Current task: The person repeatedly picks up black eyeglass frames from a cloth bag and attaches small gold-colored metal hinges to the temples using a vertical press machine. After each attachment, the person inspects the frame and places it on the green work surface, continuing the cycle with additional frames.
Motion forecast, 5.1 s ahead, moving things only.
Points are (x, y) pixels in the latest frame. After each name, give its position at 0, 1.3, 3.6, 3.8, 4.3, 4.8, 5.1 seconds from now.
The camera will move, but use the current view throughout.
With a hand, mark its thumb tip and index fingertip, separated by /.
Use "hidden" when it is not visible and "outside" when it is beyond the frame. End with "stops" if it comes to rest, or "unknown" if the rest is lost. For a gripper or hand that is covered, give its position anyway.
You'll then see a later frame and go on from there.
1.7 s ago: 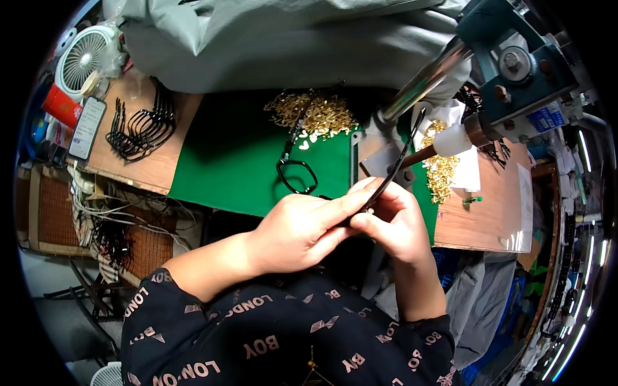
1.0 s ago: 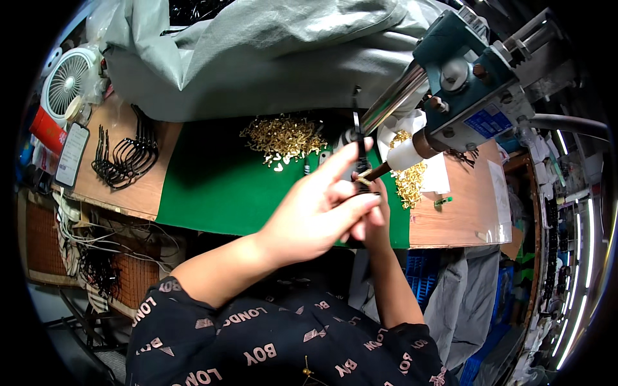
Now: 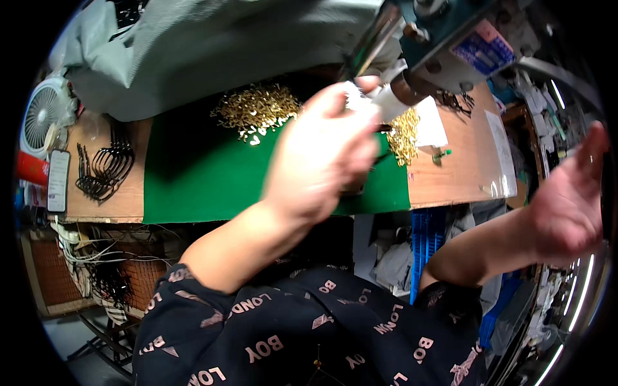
black eyeglass frame: (365, 130) (202, 201) (288, 179) (167, 204) (162, 199) (162, 199) (147, 220)
stack of black eyeglass frames: (104, 167) (104, 167) (104, 167) (104, 167) (104, 167) (93, 167) (89, 172)
left hand: (373, 109)/(378, 86) (240, 202)/(234, 175) (311, 176)/(306, 119) (194, 205)/(177, 177) (151, 172)/(131, 146) (90, 184)/(93, 170) (82, 190)/(85, 178)

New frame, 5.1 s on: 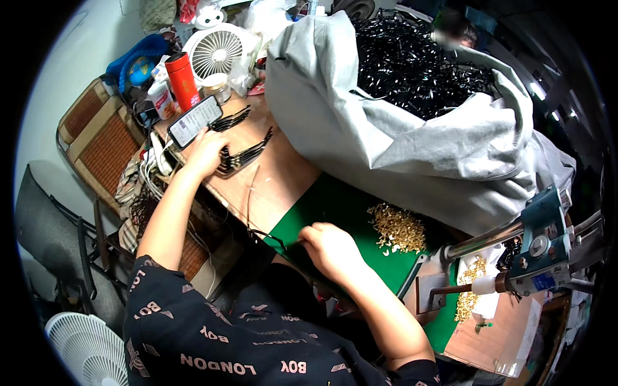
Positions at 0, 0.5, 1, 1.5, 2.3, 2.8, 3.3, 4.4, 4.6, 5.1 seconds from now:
black eyeglass frame: (280, 241) (310, 204) stops
gray cloth bag of eyeglass frames: (401, 116) (401, 116) (415, 120) (413, 114) (428, 125) (429, 126) (426, 119) (417, 121) (416, 125) (398, 165)
left hand: (216, 150)/(226, 146) (302, 115)/(318, 91) (499, 178)/(500, 165) (495, 198)/(508, 184) (493, 220)/(501, 214) (495, 193)/(498, 180) (505, 203)/(508, 204) (492, 165)/(509, 155) (475, 142)/(497, 129) (458, 167)/(465, 166)
right hand: (307, 240)/(306, 234) (321, 247)/(330, 220) (485, 320)/(484, 312) (522, 171)/(521, 171) (509, 244)/(504, 242) (505, 204)/(504, 202) (492, 186)/(494, 183) (510, 183)/(508, 177) (505, 194)/(505, 186) (509, 233)/(510, 223)

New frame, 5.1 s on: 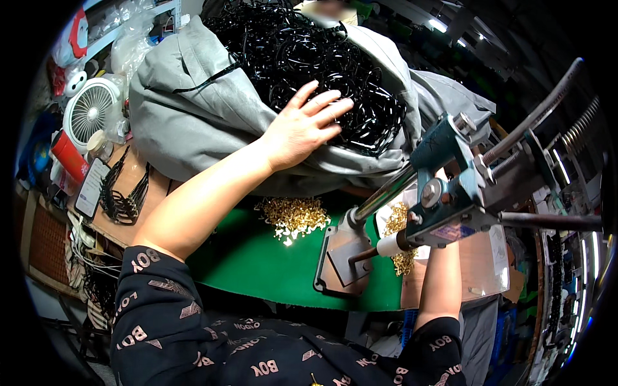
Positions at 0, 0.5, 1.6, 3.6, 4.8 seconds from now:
black eyeglass frame: hidden (343, 139) (292, 298) (359, 263) (302, 292)
press lever handle: (552, 221) (552, 221) hidden (524, 213) hidden
small gold hinge: hidden hidden (319, 297) (371, 239) hidden
left hand: (326, 134)/(334, 130) (306, 112)/(317, 95) (307, 309)/(315, 265) (370, 253)/(371, 211) (310, 308)/(322, 264)
right hand: (421, 174)/(420, 163) (391, 286)/(391, 270) (319, 298)/(324, 292) (532, 296)/(515, 285) (325, 300)/(330, 296)

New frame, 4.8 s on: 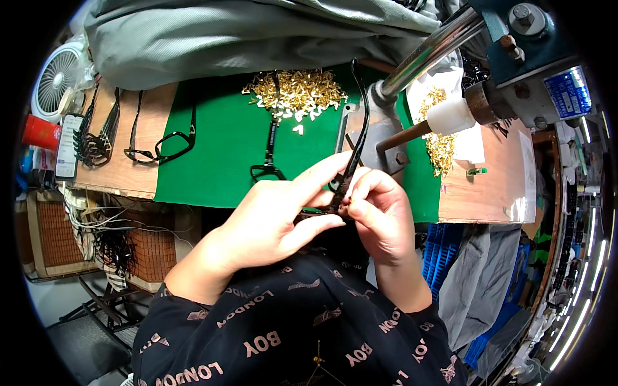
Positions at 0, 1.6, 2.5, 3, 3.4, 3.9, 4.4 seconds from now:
black eyeglass frame: (309, 198) (321, 193) (192, 177) (158, 173) stops
black eyeglass frame: hidden hidden hidden (287, 219) (246, 215) (197, 258) (262, 255)
small gold hinge: hidden hidden hidden hidden hidden (323, 155) (372, 163)
left hand: (326, 222)/(339, 152) (352, 183)/(365, 113) outside (265, 227)/(272, 208) (214, 207)/(220, 176) (206, 230)/(213, 202) (263, 250)/(270, 148)

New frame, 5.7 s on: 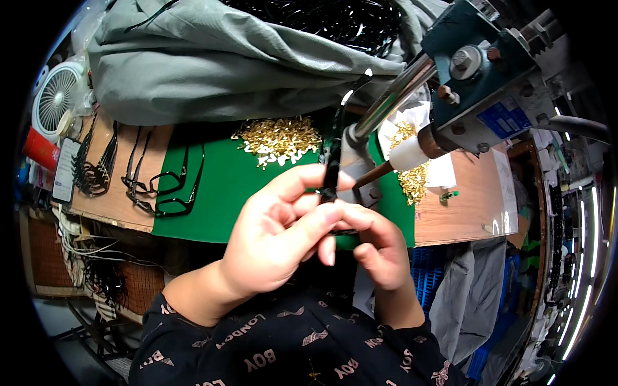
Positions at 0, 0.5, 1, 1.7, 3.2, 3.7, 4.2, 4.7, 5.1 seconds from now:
black eyeglass frame: (333, 207) (417, 157) (379, 166) (235, 205) (288, 231) (299, 232) (347, 219) (395, 165) (244, 240)
press lever handle: (579, 126) (579, 126) (579, 124) (578, 119) (578, 119) (578, 119) (578, 119) (562, 139) (571, 135)
small gold hinge: hidden hidden hidden hidden hidden (335, 235) (378, 211) hidden hidden
left hand: (338, 209)/(349, 178) (432, 179)/(425, 119) (388, 158)/(384, 112) (282, 228)/(282, 190) (317, 253)/(332, 212) (332, 252)/(340, 196) (370, 238)/(375, 166) (423, 178)/(419, 134) (267, 240)/(257, 201)
right hand: (360, 241)/(342, 215) (510, 177)/(510, 159) unknown

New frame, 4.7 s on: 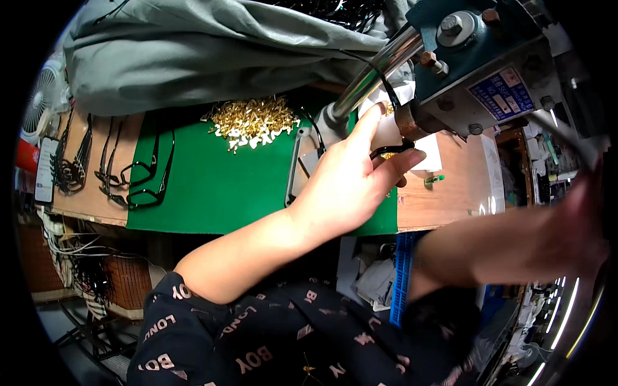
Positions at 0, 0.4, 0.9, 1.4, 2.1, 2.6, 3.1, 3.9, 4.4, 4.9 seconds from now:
black eyeglass frame: (377, 150) (215, 230) (142, 177) stops
black eyeglass frame: hidden hidden hidden hidden (136, 56) (163, 259) (159, 217) (287, 193) (403, 142) (383, 141)
press lever handle: (563, 135) (574, 132) (588, 128) (588, 128) (588, 128) (588, 128) (588, 128) (588, 128) (588, 128) (566, 141)
left hand: (407, 164)/(404, 117) (239, 229)/(225, 189) (149, 186)/(143, 148) outside (79, 129)/(87, 130) (104, 267)/(132, 235) (175, 258)/(166, 198) (290, 210)/(304, 165) (409, 165)/(408, 104) (389, 153)/(385, 92)

